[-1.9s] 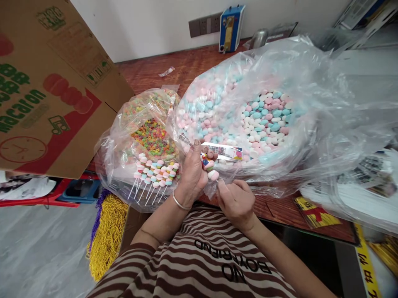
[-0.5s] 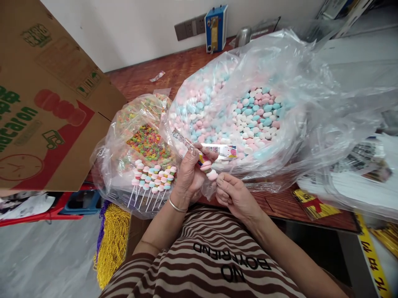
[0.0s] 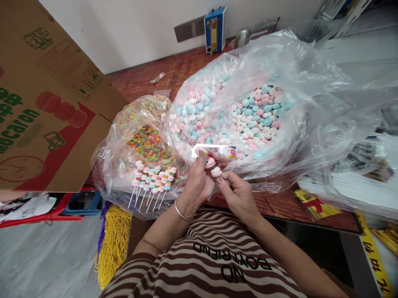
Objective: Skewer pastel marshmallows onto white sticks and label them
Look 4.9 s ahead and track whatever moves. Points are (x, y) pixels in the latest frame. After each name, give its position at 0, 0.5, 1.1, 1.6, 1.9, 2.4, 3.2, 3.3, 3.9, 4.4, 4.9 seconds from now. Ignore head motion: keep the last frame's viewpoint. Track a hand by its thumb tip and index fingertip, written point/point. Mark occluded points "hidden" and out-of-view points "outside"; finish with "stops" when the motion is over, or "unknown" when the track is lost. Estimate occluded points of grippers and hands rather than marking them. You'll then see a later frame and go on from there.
clear printed candy wrapper: (195, 149) (189, 146) (206, 144) (200, 147) (205, 151) (205, 151) (205, 152) (205, 153) (206, 153) (206, 148) (203, 148)
left hand: (201, 145)/(211, 155) (202, 147)/(206, 144) (205, 147)/(220, 153) (203, 135)/(209, 141) (211, 149)/(216, 146) (211, 150)/(216, 157) (206, 153)/(216, 154) (197, 143)/(206, 140) (204, 141)/(210, 142) (212, 147)/(219, 151) (213, 149)/(210, 143)
right hand: (217, 179)/(215, 185) (218, 181)/(213, 188) (223, 178)/(222, 187) (219, 182)/(218, 176) (222, 171)/(219, 171) (219, 168)/(217, 163) (227, 182)/(222, 183) (226, 183)/(222, 182) (225, 179)/(221, 177) (223, 183)/(220, 187) (225, 180)/(219, 189)

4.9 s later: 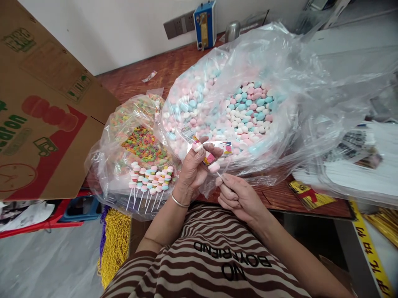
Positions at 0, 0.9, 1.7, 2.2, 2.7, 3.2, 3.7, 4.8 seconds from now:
pastel marshmallow skewer on white stick: (212, 165) (215, 164) (222, 158) (220, 160) (214, 159) (211, 161) (213, 161) (208, 161)
clear printed candy wrapper: (198, 146) (201, 145) (211, 139) (204, 143) (202, 146) (198, 150) (203, 152) (200, 149)
left hand: (208, 146)/(204, 140) (221, 156)/(219, 155) (217, 162)/(218, 161) (210, 156)/(209, 152) (212, 144)/(218, 152) (204, 137)/(203, 148) (200, 137)/(210, 142) (201, 130)/(204, 138)
right hand: (221, 176)/(216, 186) (222, 177)/(217, 177) (226, 174)/(223, 176) (226, 175)/(223, 176) (225, 175)/(222, 182) (222, 177)/(219, 175) (224, 170)/(219, 179) (222, 178)/(218, 181)

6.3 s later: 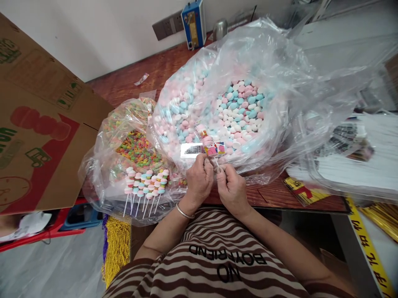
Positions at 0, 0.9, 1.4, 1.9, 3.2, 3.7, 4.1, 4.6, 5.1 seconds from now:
pastel marshmallow skewer on white stick: (210, 150) (213, 151) (213, 150) (201, 151) (198, 156) (194, 165) (192, 165) (198, 160) (196, 158)
clear printed candy wrapper: (206, 142) (209, 143) (209, 142) (196, 143) (188, 147) (185, 157) (184, 155) (190, 150) (189, 148)
left hand: (208, 160)/(209, 158) (210, 162)/(211, 166) (218, 171)/(220, 172) (212, 158)/(212, 161) (173, 138)/(189, 140) (179, 136)/(185, 139) (180, 142)/(190, 140) (197, 149)/(199, 134) (193, 144)/(192, 131)
right hand: (219, 170)/(218, 178) (219, 172)/(218, 180) (223, 170)/(221, 176) (219, 170)/(216, 170) (215, 179)/(211, 184) (210, 188)/(204, 190) (206, 186)/(203, 190) (210, 183)/(205, 185) (210, 178)/(208, 185)

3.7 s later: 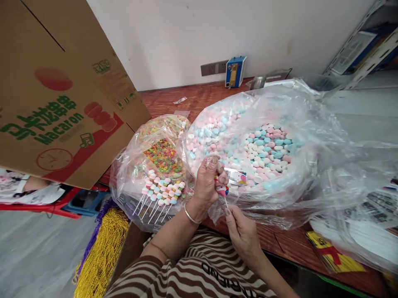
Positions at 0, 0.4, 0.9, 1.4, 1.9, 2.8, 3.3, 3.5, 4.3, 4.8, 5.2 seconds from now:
pastel marshmallow skewer on white stick: (220, 186) (218, 185) (224, 182) (224, 180) (228, 181) (226, 174) (229, 173) (229, 173) (231, 172) (223, 174) (220, 176)
clear printed candy wrapper: (216, 176) (215, 174) (221, 171) (220, 169) (222, 171) (225, 164) (231, 165) (231, 164) (235, 162) (219, 164) (218, 166)
left hand: (218, 158)/(219, 161) (216, 162)/(222, 163) (230, 173)/(231, 160) (228, 168)/(226, 155) (234, 172)/(231, 166) (230, 177)/(230, 168) (231, 179)/(229, 167) (230, 180)/(227, 166) (231, 183)/(234, 167) (225, 164)/(224, 161) (232, 171)/(231, 166)
right hand: (228, 213)/(221, 213) (225, 210)/(220, 213) (230, 208)/(224, 208) (232, 203)/(227, 209) (233, 188)/(231, 181) (234, 182)/(233, 178) (233, 180)/(233, 181) (233, 179)/(234, 185) (235, 183)/(231, 183) (229, 194)/(228, 196) (227, 200)/(225, 208)

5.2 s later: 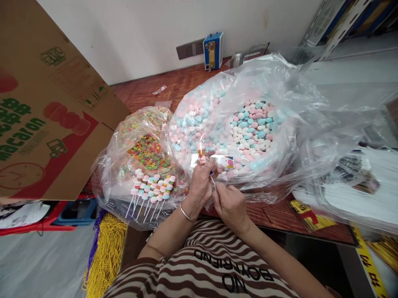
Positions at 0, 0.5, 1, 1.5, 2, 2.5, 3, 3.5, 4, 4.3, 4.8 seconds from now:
pastel marshmallow skewer on white stick: (206, 165) (213, 160) (214, 161) (211, 161) (213, 164) (216, 161) (220, 163) (214, 162) (213, 164) (214, 166) (209, 175)
clear printed candy wrapper: (203, 155) (209, 151) (212, 154) (205, 153) (209, 160) (213, 154) (218, 154) (212, 153) (214, 155) (212, 159) (205, 163)
left hand: (216, 158)/(216, 153) (217, 169)/(203, 160) (214, 171)/(214, 165) (213, 171)/(216, 170) (214, 175)/(216, 175) (210, 171)/(214, 168) (218, 176)/(222, 175) (220, 170)/(217, 160) (217, 167)/(212, 163) (210, 161)/(212, 151) (218, 158)/(214, 158)
right hand: (215, 187)/(215, 195) (223, 182)/(220, 178) (219, 184)/(216, 178) (222, 180)/(221, 191) (225, 179)/(223, 187) (216, 180)/(214, 185) (221, 178)/(219, 186) (219, 181)/(216, 185) (214, 186)/(210, 188) (219, 188)/(214, 191) (215, 194)/(214, 201)

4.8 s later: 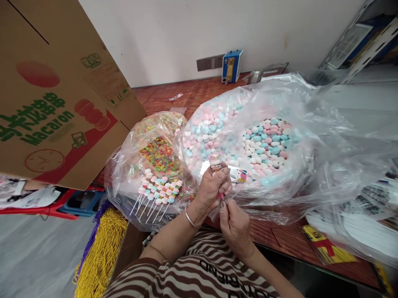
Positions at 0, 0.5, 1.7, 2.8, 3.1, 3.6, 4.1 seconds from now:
pastel marshmallow skewer on white stick: (220, 185) (216, 179) (237, 177) (238, 181) (238, 182) (237, 180) (233, 175)
clear printed candy wrapper: (217, 172) (212, 171) (242, 164) (246, 167) (248, 169) (245, 166) (235, 163)
left hand: (231, 169)/(226, 168) (226, 165)/(218, 163) (234, 188)/(236, 194) (237, 187)/(238, 192) (238, 188)/(236, 195) (242, 188)/(239, 194) (238, 187)/(238, 189)
right hand: (223, 205)/(220, 212) (222, 203)/(221, 213) (236, 181)/(229, 179) (236, 181)/(226, 175) (237, 182)/(226, 176) (237, 176)/(227, 176) (236, 185)/(236, 180)

